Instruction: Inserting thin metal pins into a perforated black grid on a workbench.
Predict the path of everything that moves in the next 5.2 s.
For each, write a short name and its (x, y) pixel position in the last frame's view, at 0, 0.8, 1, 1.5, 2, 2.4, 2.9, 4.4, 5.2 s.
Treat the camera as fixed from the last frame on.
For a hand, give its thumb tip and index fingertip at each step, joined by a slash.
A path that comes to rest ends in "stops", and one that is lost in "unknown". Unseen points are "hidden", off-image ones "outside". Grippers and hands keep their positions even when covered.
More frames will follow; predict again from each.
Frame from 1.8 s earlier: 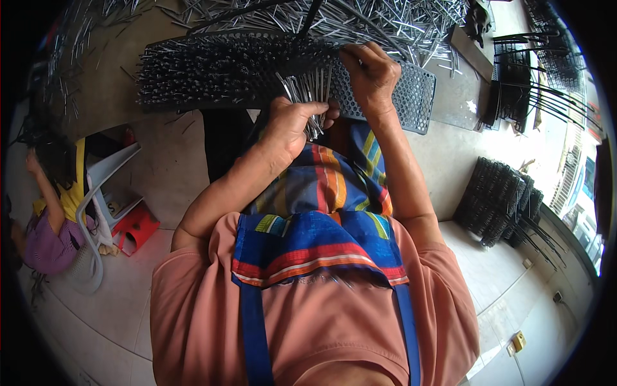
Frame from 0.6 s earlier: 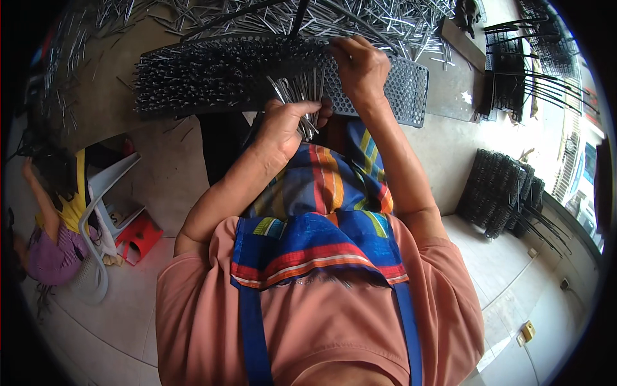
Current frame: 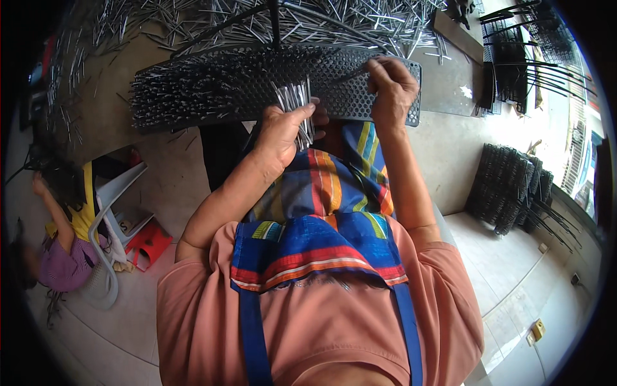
bundle of thin metal pins: (298, 106) (309, 101) (309, 101) (319, 98) (317, 98) (319, 99) (319, 95) (298, 104) (303, 92)
left hand: (314, 109)/(318, 101) (327, 107)/(329, 99) (327, 107)/(329, 98) (337, 104)/(342, 96) (332, 104)/(337, 96) (334, 105)/(338, 96) (336, 100)/(339, 92) (315, 112)/(318, 103) (318, 99)/(321, 89)
right hand: (361, 66)/(361, 67) (351, 50)/(354, 45) (351, 52)/(353, 47) (342, 81)/(344, 86) (382, 49)/(386, 47) (376, 49)/(380, 46) (367, 52)/(370, 48) (344, 53)/(346, 48) (343, 53)/(348, 46)

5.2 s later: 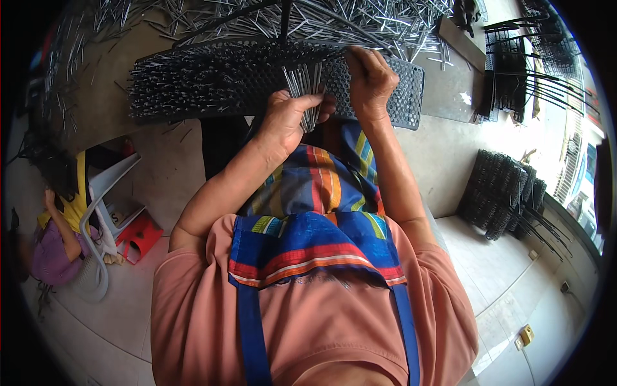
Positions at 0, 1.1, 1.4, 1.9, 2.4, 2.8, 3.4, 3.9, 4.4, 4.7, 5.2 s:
bundle of thin metal pins: (306, 91) (312, 95) (312, 91) (315, 95) (326, 94) (330, 90) (325, 101) (339, 103) (339, 98) (341, 97) (341, 90)
left hand: (321, 99)/(324, 89) (324, 103)/(328, 90) (325, 99)/(329, 87) (329, 99)/(334, 90) (336, 99)/(342, 92) (342, 96)/(347, 88) (336, 108)/(341, 97) (350, 111)/(358, 102) (349, 104)/(352, 93) (348, 102)/(354, 95) (350, 95)/(353, 88)
right hand: (348, 54)/(354, 47) (356, 60)/(358, 54) (356, 56)/(358, 50) (387, 60)/(387, 59) (368, 58)/(372, 51) (371, 65)/(374, 51) (369, 60)/(373, 56) (354, 88)/(356, 91) (405, 61)/(409, 58) (392, 59)/(397, 56) (383, 57)/(384, 48)

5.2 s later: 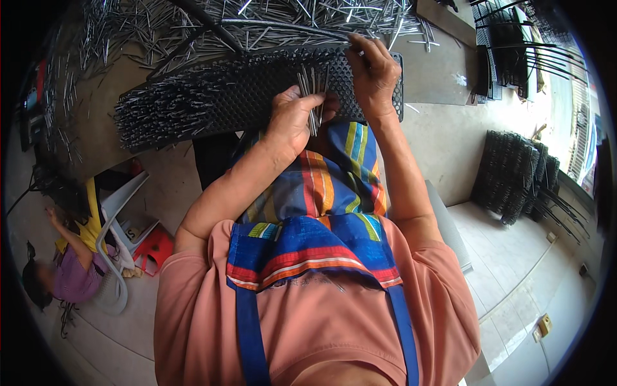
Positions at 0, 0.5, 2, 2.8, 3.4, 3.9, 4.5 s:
bundle of thin metal pins: (313, 93) (309, 94) (312, 100) (319, 101) (316, 98) (319, 99) (327, 107)
left hand: (323, 96)/(326, 88) (320, 97)/(321, 90) (317, 101)/(324, 94) (327, 99)/(332, 97) (322, 96)/(327, 96) (326, 99)/(333, 93) (331, 104)/(339, 94)
right hand: (353, 50)/(351, 40) (345, 58)/(345, 52) (364, 51)/(367, 50) (359, 56)/(362, 52) (340, 58)/(342, 52) (342, 72)/(344, 57) (379, 52)/(383, 49)

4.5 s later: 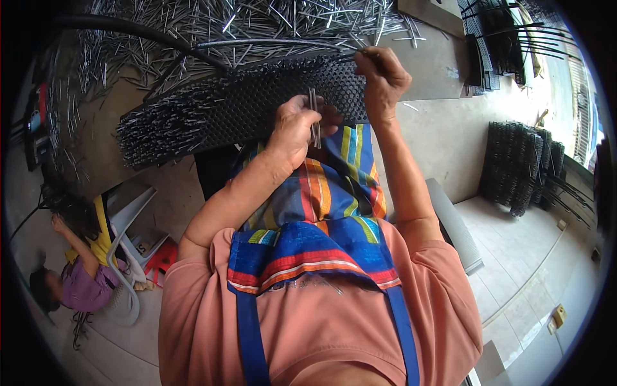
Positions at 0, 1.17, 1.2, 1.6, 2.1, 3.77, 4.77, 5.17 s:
bundle of thin metal pins: (315, 115) (317, 99) (318, 101) hidden hidden hidden hidden hidden
left hand: (319, 112)/(326, 101) (322, 100)/(329, 93) (324, 100)/(330, 93) (327, 92)/(332, 93) (325, 96)/(332, 94) (209, 67)/(222, 22) outside outside
right hand: (360, 54)/(363, 52) (341, 62)/(345, 60) (342, 64)/(347, 63) (374, 55)/(377, 53) (358, 61)/(360, 57) (358, 84)/(358, 72) outside outside

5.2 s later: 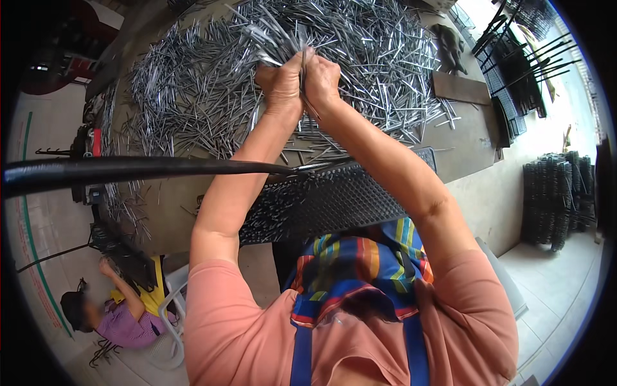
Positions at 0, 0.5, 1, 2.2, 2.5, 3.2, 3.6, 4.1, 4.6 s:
bundle of thin metal pins: (284, 51) (292, 60) (178, 116) (333, 267) (335, 246) (332, 259) (322, 250) (315, 235) (314, 232)
left hand: (311, 53)/(296, 46) (305, 50)/(290, 45) (197, 112)/(195, 110) (347, 280)/(351, 260) (349, 258)/(349, 239) (343, 274)/(348, 255) (337, 259)/(338, 246) (329, 240)/(326, 227) (329, 236)/(324, 221)
right hand: (313, 49)/(300, 61) (328, 48)/(306, 56) (369, 105)/(366, 102) (356, 233)/(327, 230) (354, 232)/(350, 231) (368, 194)/(366, 190) (333, 185)/(331, 182) (319, 183)/(317, 176) (314, 182)/(315, 176)

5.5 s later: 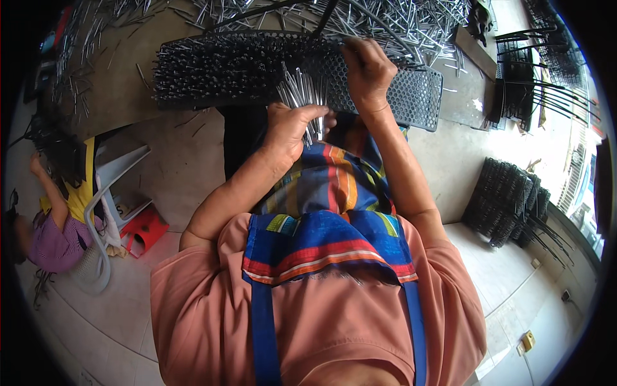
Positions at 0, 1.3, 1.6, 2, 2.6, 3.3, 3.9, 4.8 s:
bundle of thin metal pins: (305, 100) (310, 104) (314, 143) (307, 112) (309, 103) (318, 104) stops
left hand: (326, 109)/(324, 100) (327, 114)/(328, 104) (324, 154)/(328, 143) (324, 124)/(326, 115) (328, 118)/(327, 102) (333, 118)/(333, 106) (335, 115)/(335, 103) (335, 113)/(335, 99)
right hand: (345, 46)/(348, 38) (359, 54)/(361, 48) (355, 54)/(357, 48) (348, 49)/(350, 43) (352, 57)/(357, 46) (378, 56)/(379, 51) (362, 55)/(366, 49) (359, 51)/(361, 44)

